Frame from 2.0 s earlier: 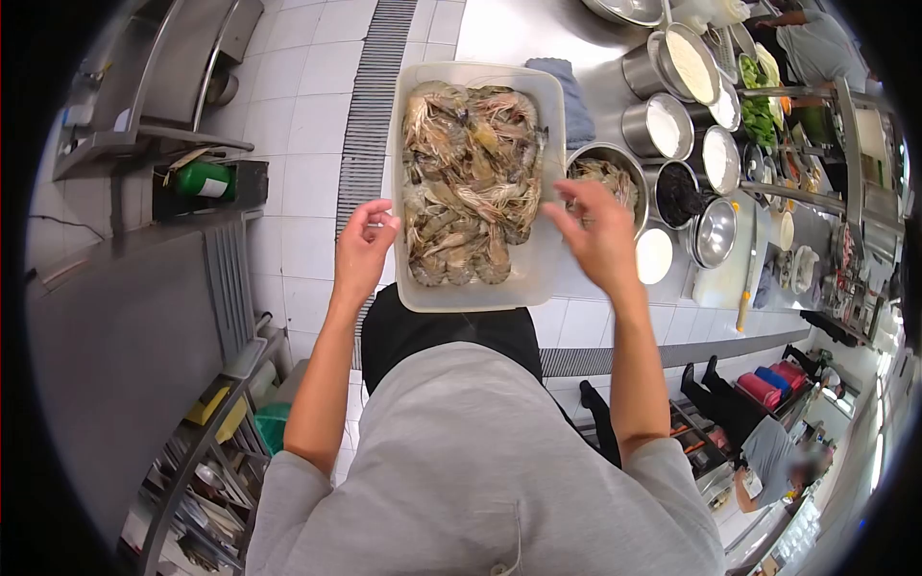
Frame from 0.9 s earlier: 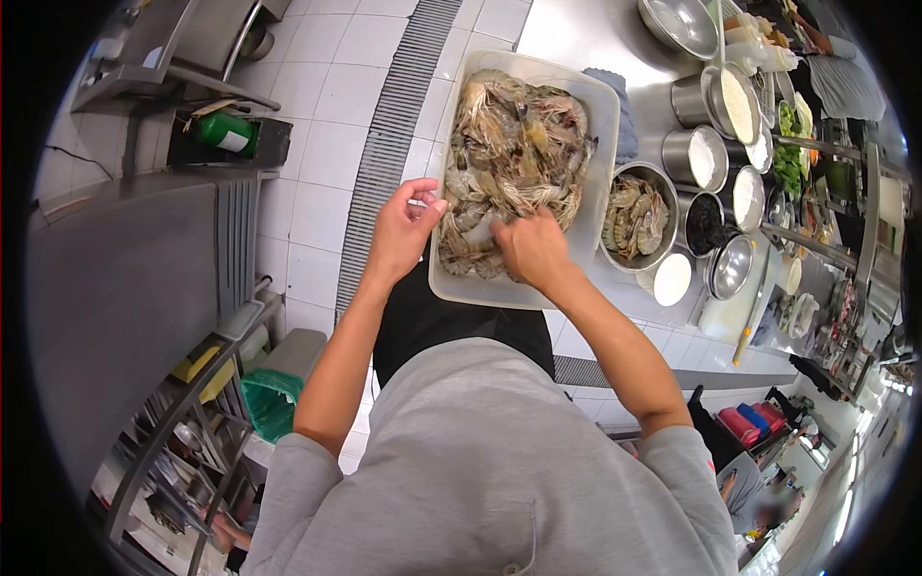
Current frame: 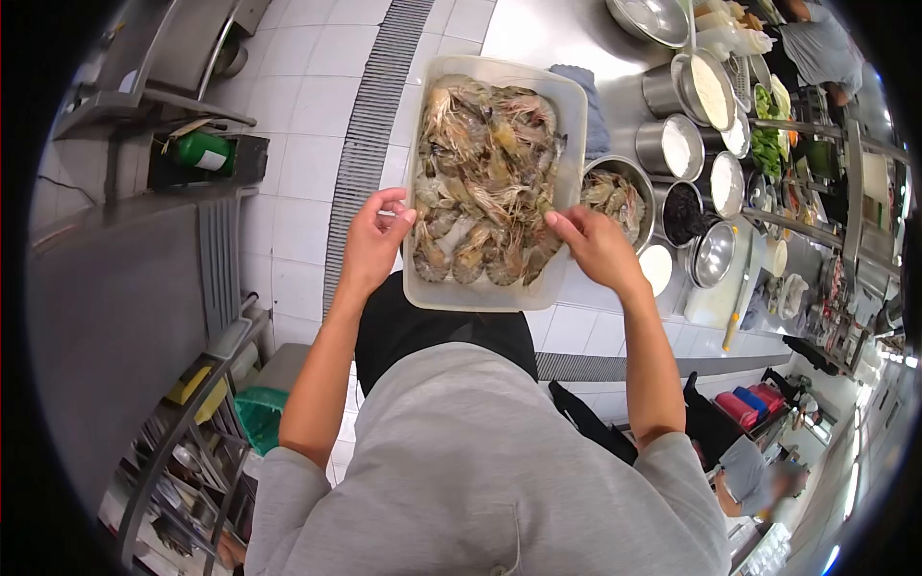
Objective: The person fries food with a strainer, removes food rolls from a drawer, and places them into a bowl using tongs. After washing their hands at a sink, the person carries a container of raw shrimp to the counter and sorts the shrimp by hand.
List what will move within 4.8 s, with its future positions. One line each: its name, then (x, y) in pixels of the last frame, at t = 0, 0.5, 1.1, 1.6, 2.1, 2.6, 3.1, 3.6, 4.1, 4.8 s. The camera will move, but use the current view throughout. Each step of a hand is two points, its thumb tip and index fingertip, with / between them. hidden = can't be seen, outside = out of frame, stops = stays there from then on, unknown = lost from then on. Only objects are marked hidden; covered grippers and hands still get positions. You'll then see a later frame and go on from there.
large raw grey shrimp: hidden hidden hidden hidden (498, 207) (499, 208) (676, 202) (627, 207) stops
right hand: (554, 217)/(563, 226) (454, 236)/(450, 220) (494, 188)/(494, 179) (564, 204)/(573, 191) (493, 212)/(508, 198) (497, 217)/(505, 201) (696, 201)/(698, 182) (533, 244)/(548, 228) (568, 225)/(571, 216) (560, 164)/(566, 139)

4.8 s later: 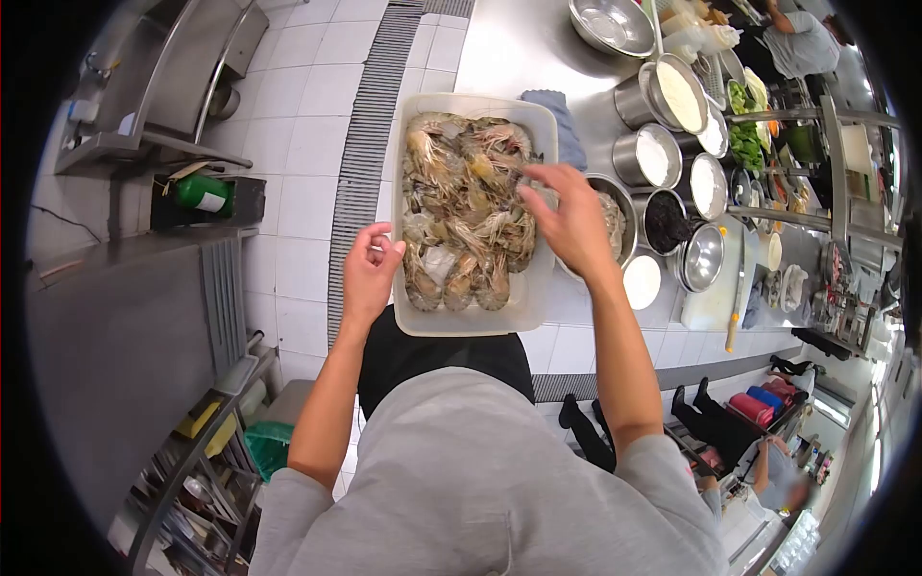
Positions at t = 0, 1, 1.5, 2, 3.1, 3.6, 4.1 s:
raw pale shrimp: hidden hidden hidden (496, 232) (489, 252) stops
left hand: (402, 244)/(391, 226) (402, 245)/(391, 225) (404, 244)/(391, 223) (397, 230)/(382, 205) (445, 146)/(430, 130) (439, 165)/(424, 139) (442, 116)/(446, 106)
right hand: (530, 188)/(534, 164) (465, 157)/(470, 142) (460, 124)/(465, 123) (521, 279)/(525, 274) (478, 138)/(464, 116) (455, 141)/(450, 118) (468, 182)/(467, 173)

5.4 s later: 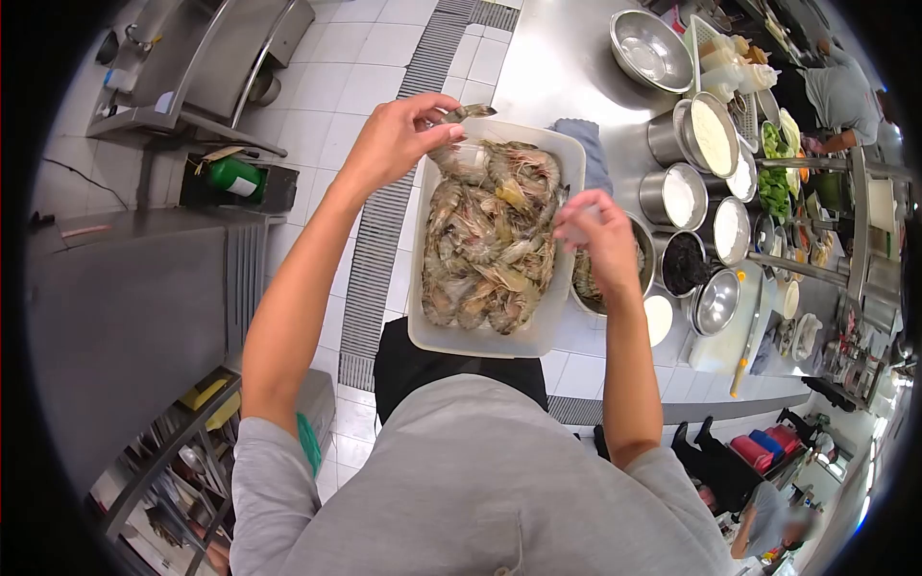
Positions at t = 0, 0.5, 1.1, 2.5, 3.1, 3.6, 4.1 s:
large raw grey shrimp: (460, 156) (453, 174) (461, 240) (461, 240) (461, 240) hidden hidden
raw grey-brown shrimp: hidden hidden hidden hidden hidden (533, 242) (553, 215)
left hand: (460, 130)/(454, 105) (472, 131)/(471, 115) (339, 233)/(344, 219) (420, 279)/(410, 256) (434, 270)/(424, 245) (473, 270)/(471, 247) (505, 265)/(501, 242)
right hand: (569, 208)/(571, 201) (468, 257)/(482, 251) (599, 89)/(608, 84) (543, 239)/(543, 224) (531, 242)/(528, 226) (542, 260)/(527, 223) (541, 225)/(544, 224)

